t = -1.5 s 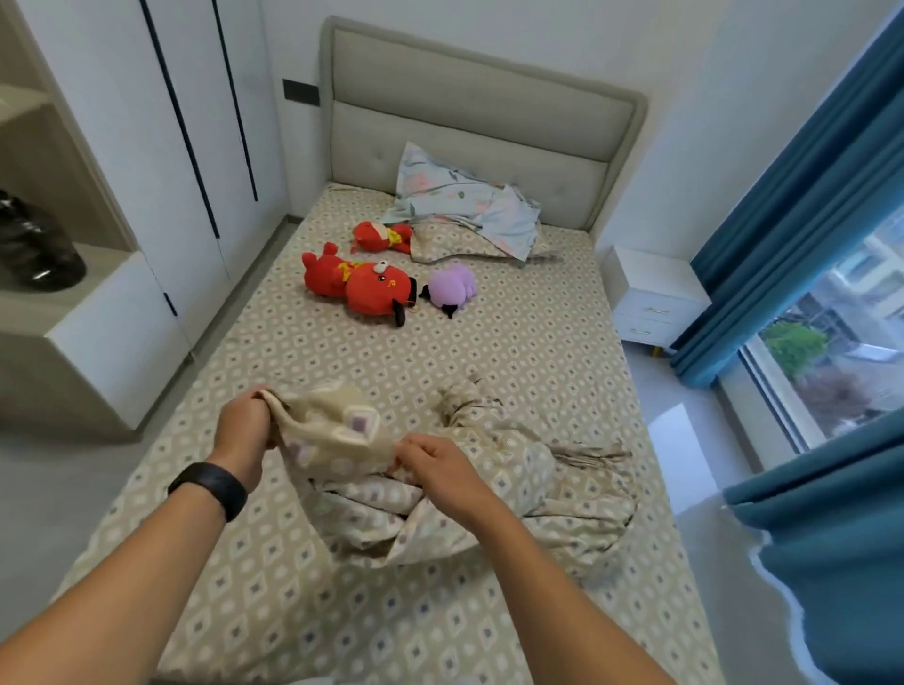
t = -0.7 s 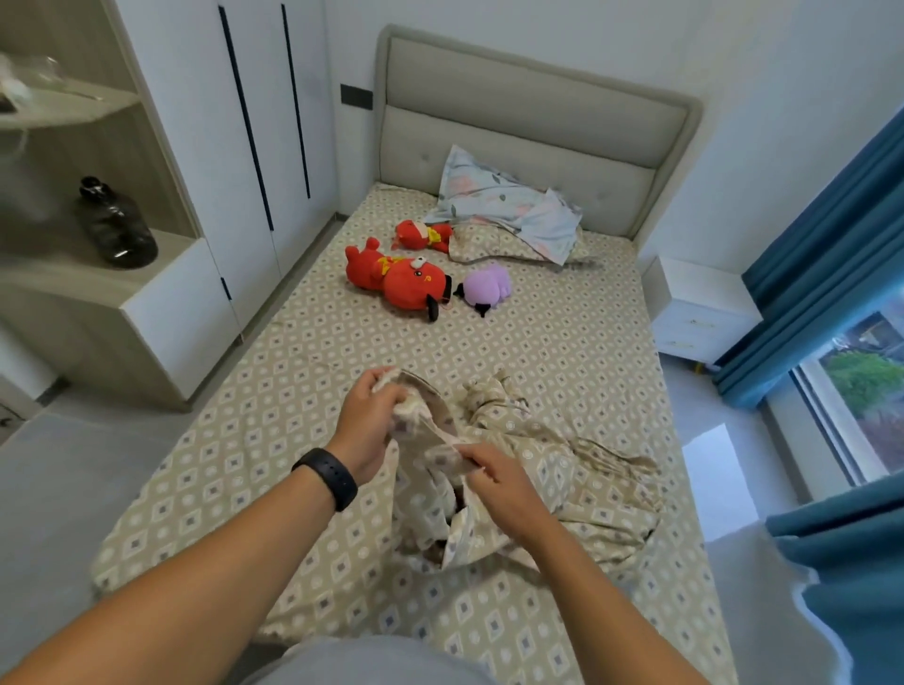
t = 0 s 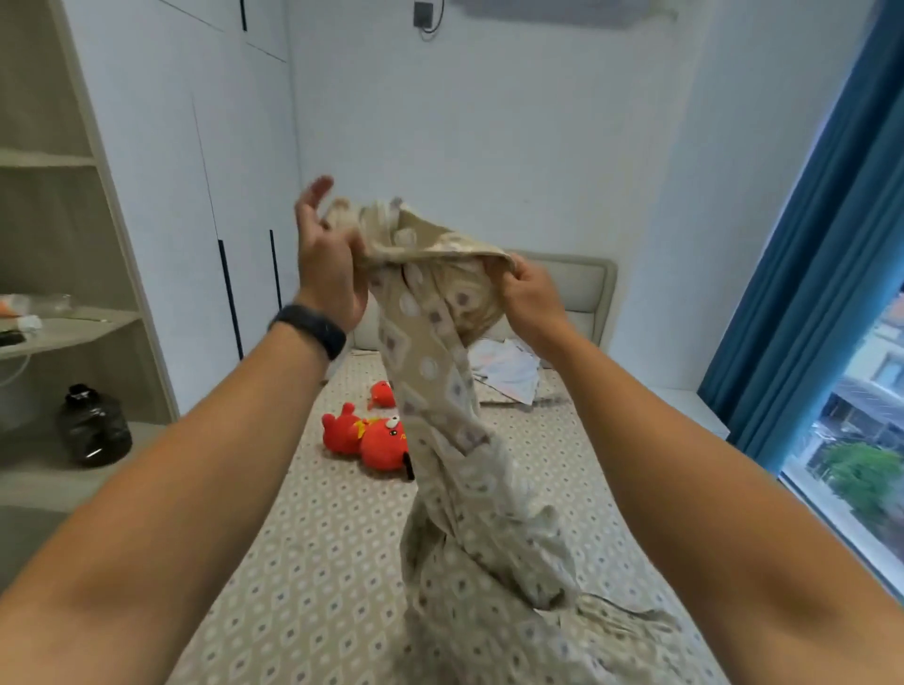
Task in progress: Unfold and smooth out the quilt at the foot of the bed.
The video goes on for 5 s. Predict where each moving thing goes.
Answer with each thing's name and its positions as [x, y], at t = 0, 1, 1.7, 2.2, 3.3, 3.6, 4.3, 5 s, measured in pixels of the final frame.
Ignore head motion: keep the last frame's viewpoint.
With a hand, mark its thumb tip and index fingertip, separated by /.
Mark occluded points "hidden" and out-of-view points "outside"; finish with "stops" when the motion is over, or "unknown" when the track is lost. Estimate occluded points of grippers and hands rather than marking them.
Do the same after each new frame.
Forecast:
beige diamond-patterned quilt: [473, 508] [474, 674] outside outside [518, 541] [515, 618] [494, 612] [464, 571]
left hand: [359, 244]/[344, 192] [455, 521]/[487, 532] [451, 620]/[447, 576] [448, 608]/[453, 611] [369, 354]/[378, 354] [479, 478]/[479, 472] [472, 393]/[471, 398] [427, 377]/[432, 373]
right hand: [490, 258]/[485, 284] [478, 514]/[467, 510] [523, 610]/[505, 607] [535, 640]/[533, 628] [615, 370]/[598, 337] [581, 430]/[564, 412] [584, 501]/[566, 500] [568, 514]/[576, 509]

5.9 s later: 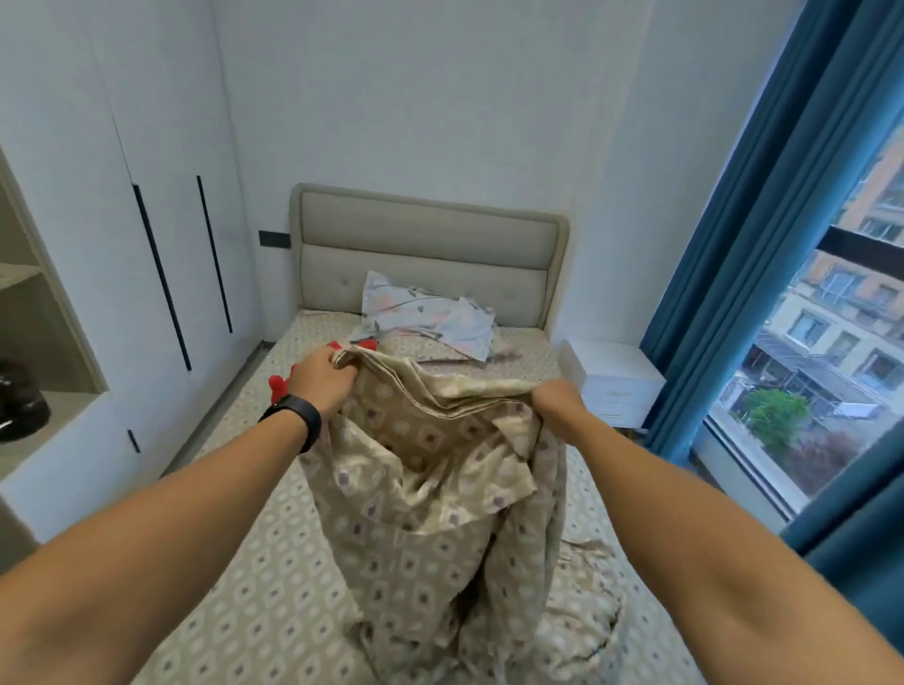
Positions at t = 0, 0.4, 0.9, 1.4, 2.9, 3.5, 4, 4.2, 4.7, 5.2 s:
beige diamond-patterned quilt: [445, 516] [445, 568] [508, 607] [499, 608] [486, 613] [468, 600] [452, 582] [454, 594] [457, 608] [474, 615]
left hand: [357, 355]/[348, 380] [431, 474]/[377, 473] [397, 633]/[404, 602] [401, 634]/[406, 602] [397, 646]/[419, 623] [431, 598]/[440, 558] [336, 485]/[328, 474] [390, 516]/[400, 494] [387, 621]/[399, 622] outside/[458, 665]
right hand: [540, 395]/[531, 404] [466, 454]/[451, 447] [413, 601]/[440, 554] [435, 624]/[443, 609] [434, 676]/[422, 627] [501, 570]/[504, 543] [581, 501]/[572, 502] [480, 544]/[482, 559] [523, 580]/[514, 574] [583, 572]/[593, 553]

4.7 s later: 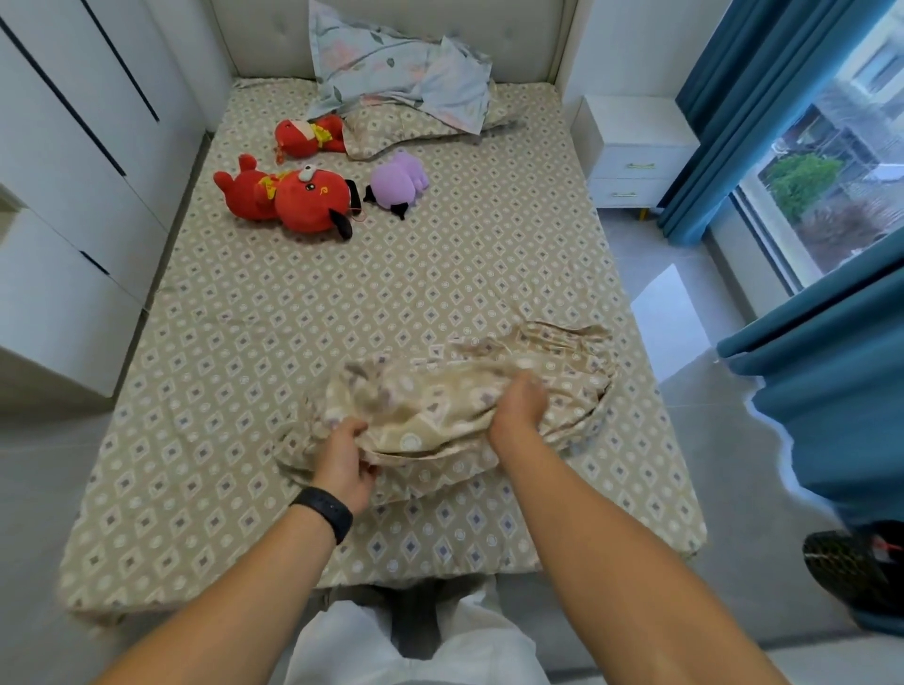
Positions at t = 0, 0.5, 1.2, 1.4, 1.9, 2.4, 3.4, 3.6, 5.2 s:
beige diamond-patterned quilt: [445, 407] [464, 409] [590, 424] [573, 409] [598, 395] [591, 398] [601, 375] [598, 405] [438, 416]
left hand: [371, 424]/[385, 423] [483, 520]/[452, 446] [668, 404]/[658, 371] [599, 421]/[637, 379] [451, 385]/[460, 390] [559, 389]/[564, 367] [610, 307]/[585, 297] [620, 364]/[635, 336] [361, 383]/[368, 389]
right hand: [515, 376]/[506, 370] [582, 366]/[595, 345] [675, 353]/[633, 371] [640, 374]/[634, 378] [838, 283]/[805, 285] [659, 298]/[649, 292] [579, 393]/[570, 381] [546, 408]/[528, 392] [443, 377]/[403, 378]

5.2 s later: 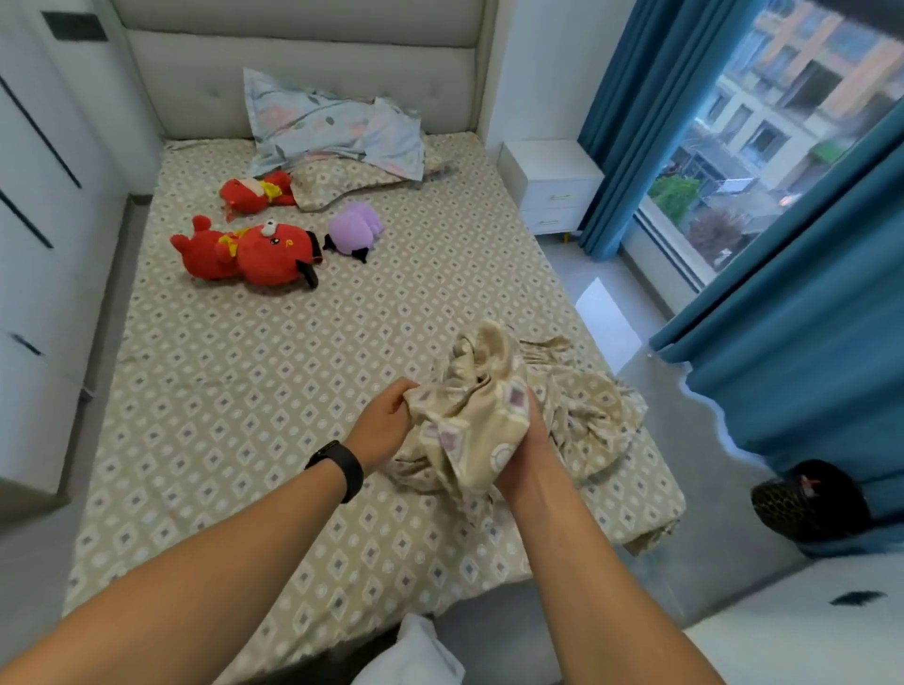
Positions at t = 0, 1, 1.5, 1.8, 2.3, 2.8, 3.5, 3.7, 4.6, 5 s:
beige diamond-patterned quilt: [501, 417] [245, 470] [233, 459] [148, 481] outside outside outside outside [179, 358] [260, 280]
left hand: [416, 403]/[427, 406] [3, 540]/[13, 515] [108, 407]/[146, 423] [102, 322]/[80, 339] outside outside outside outside [165, 12]/[190, 5] [158, 201]/[176, 220]
right hand: [504, 382]/[481, 386] [25, 463]/outside outside outside outside outside outside outside [27, 434]/[53, 398] [102, 389]/[180, 424]

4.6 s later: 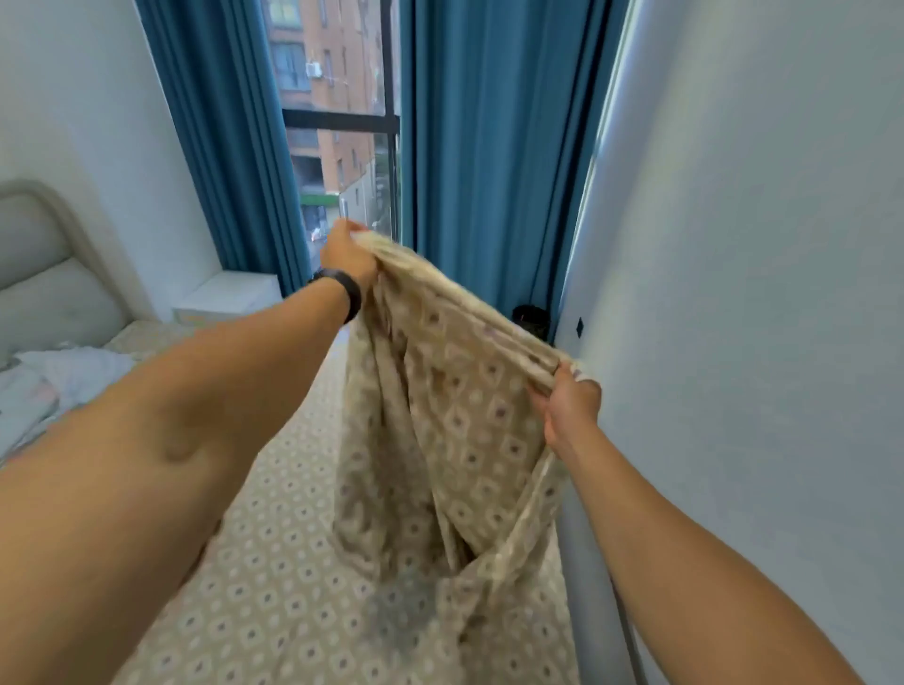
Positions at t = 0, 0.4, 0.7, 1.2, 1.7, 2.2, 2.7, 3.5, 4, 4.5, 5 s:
beige diamond-patterned quilt: [445, 438] [407, 378] [374, 431] [400, 502] [397, 476] [361, 521] [387, 535] [400, 683] [377, 599] stops
left hand: [361, 251]/[366, 242] [272, 435]/[295, 433] [219, 315]/[230, 295] [270, 439]/[279, 434] [248, 491]/[243, 493] [433, 566]/[438, 526] [420, 647]/[443, 622] outside outside outside outside
right hand: [564, 363]/[549, 357] [525, 377]/[530, 385] [507, 335]/[512, 353] [510, 377]/[508, 404] [527, 440]/[527, 458] [423, 529]/[421, 571] [551, 580]/[535, 576] outside outside outside outside

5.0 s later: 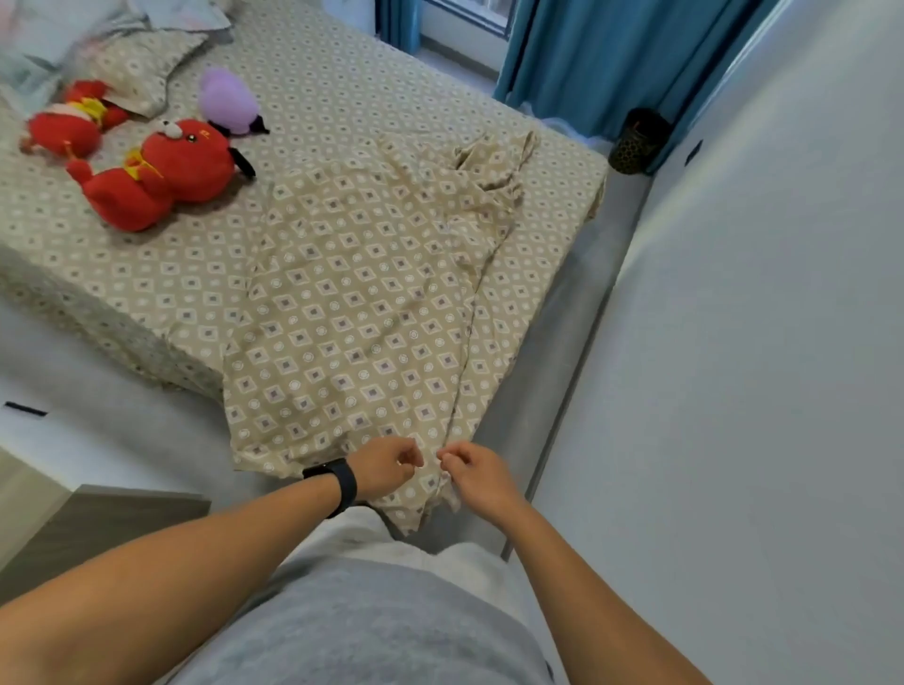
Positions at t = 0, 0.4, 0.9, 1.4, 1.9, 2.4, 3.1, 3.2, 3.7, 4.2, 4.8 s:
beige diamond-patterned quilt: [367, 304] [367, 304] [367, 304] [367, 304] [367, 304] [367, 304] [367, 304] [368, 295] [410, 249] [450, 218] [520, 139]
left hand: [406, 466]/[419, 466] [434, 384]/[443, 382] [508, 297]/[515, 292] [495, 261]/[499, 259] [546, 214]/[549, 213] [548, 149]/[548, 151] [560, 171]/[560, 169] [560, 175]/[561, 171] [565, 171]/[567, 174] [541, 143]/[533, 175] [613, 63]/[614, 69]
right hand: [447, 455]/[435, 456] [458, 370]/[448, 377] [497, 251]/[488, 261] [521, 231]/[512, 241] [558, 178]/[552, 185] [558, 151]/[554, 160] [537, 175]/[520, 189] [536, 181]/[518, 191] [538, 122]/[552, 116] [585, 25]/[589, 30] [595, 26]/[592, 28]

